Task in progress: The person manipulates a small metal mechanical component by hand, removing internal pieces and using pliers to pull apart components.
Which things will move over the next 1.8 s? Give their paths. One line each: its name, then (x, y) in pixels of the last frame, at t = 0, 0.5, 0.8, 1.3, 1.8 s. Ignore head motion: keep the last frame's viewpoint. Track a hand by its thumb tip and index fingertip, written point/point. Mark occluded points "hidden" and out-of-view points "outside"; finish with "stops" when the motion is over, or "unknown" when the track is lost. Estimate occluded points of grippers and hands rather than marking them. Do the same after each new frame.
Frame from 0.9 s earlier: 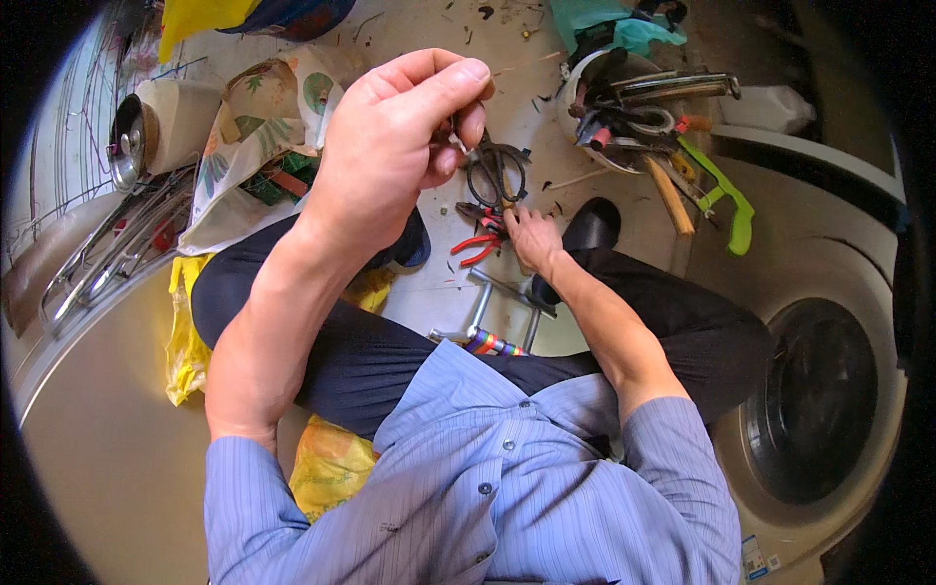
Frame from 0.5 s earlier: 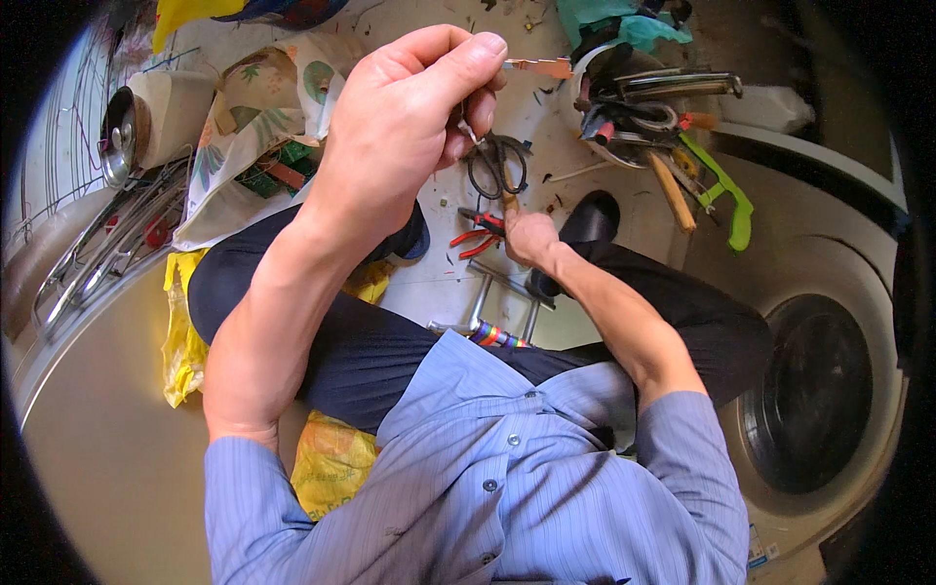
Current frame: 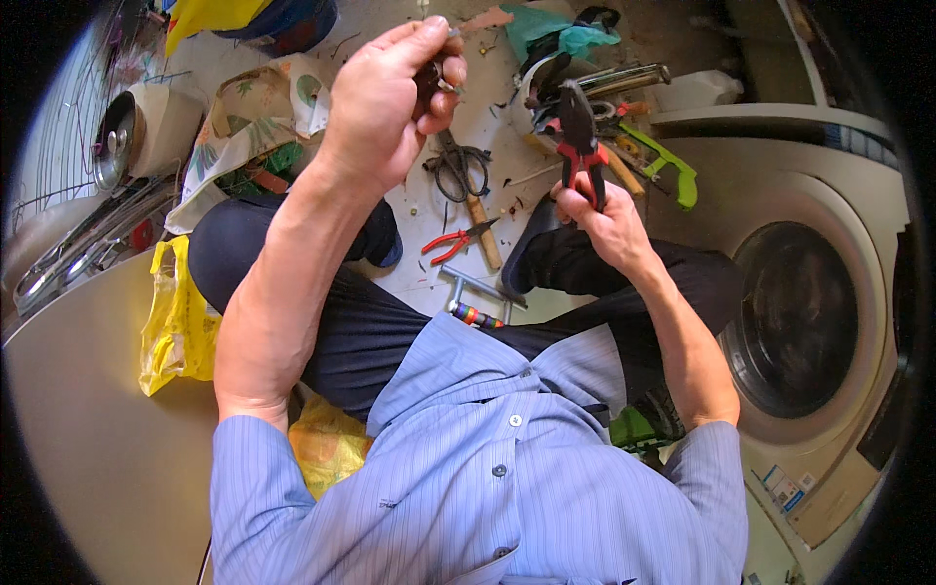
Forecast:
small metal component with copper strip: (442, 70) (479, 97) (487, 109) (499, 124) (499, 118)
large pliers with red and black handles: (581, 146) (567, 139) (546, 148) (545, 148) (538, 156)
left hand: (436, 22)/(456, 46) (474, 55)/(490, 75) (478, 68)/(495, 88) (488, 79)/(504, 101) (486, 79)/(503, 100)
right hand: (562, 197)/(560, 195) (561, 181)/(552, 177) (552, 184)/(553, 154) (551, 185)/(552, 161) (541, 196)/(540, 180)

